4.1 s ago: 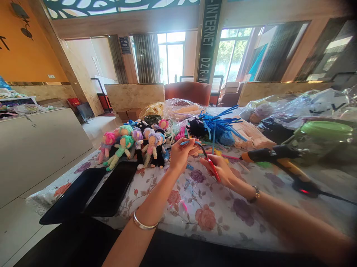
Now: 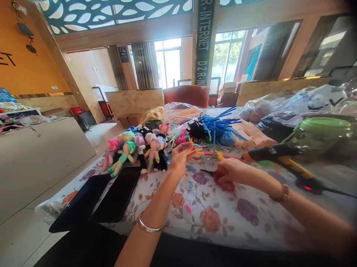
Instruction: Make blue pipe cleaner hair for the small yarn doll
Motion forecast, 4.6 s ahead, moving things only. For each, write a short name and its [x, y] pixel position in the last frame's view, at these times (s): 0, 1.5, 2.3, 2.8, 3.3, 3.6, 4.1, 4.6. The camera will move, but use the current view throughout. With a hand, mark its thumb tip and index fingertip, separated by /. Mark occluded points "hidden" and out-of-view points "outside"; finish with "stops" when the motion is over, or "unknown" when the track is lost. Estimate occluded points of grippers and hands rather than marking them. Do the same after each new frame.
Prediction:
short blue pipe cleaner: [192, 148] [202, 151] [206, 153] [209, 155] [210, 155] [212, 153] [212, 153] [218, 149]
left hand: [195, 143]/[191, 145] [198, 151]/[200, 152] [204, 153]/[205, 156] [209, 160]/[211, 160] [208, 160]/[210, 158] [207, 158]/[210, 157] [207, 158]/[209, 158] [189, 158]/[183, 145]
right hand: [220, 177]/[222, 175] [203, 171]/[205, 171] [208, 152]/[205, 156] [215, 149]/[214, 151] [216, 148]/[214, 150] [217, 147]/[216, 150] [214, 153]/[212, 149] [221, 146]/[221, 146]

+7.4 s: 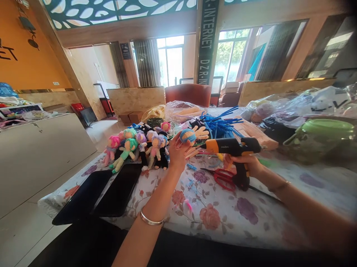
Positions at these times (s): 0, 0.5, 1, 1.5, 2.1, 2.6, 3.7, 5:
small yarn doll with blue hair: [191, 136] [197, 137] stops
left hand: [191, 140]/[182, 133] [200, 144]/[191, 132] [202, 146]/[194, 133] [202, 146]/[194, 133] stops

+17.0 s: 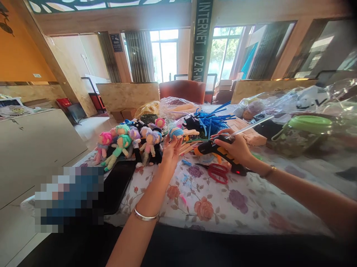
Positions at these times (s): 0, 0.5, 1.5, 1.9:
black and orange hot glue gun: [220, 148] [217, 147] [216, 148] [226, 143]
long clear glue stick: [254, 125] [256, 126] [250, 128] [267, 128]
right hand: [215, 141]/[218, 136] [235, 132]/[236, 136] [212, 159]/[219, 163] [219, 151]/[221, 153]

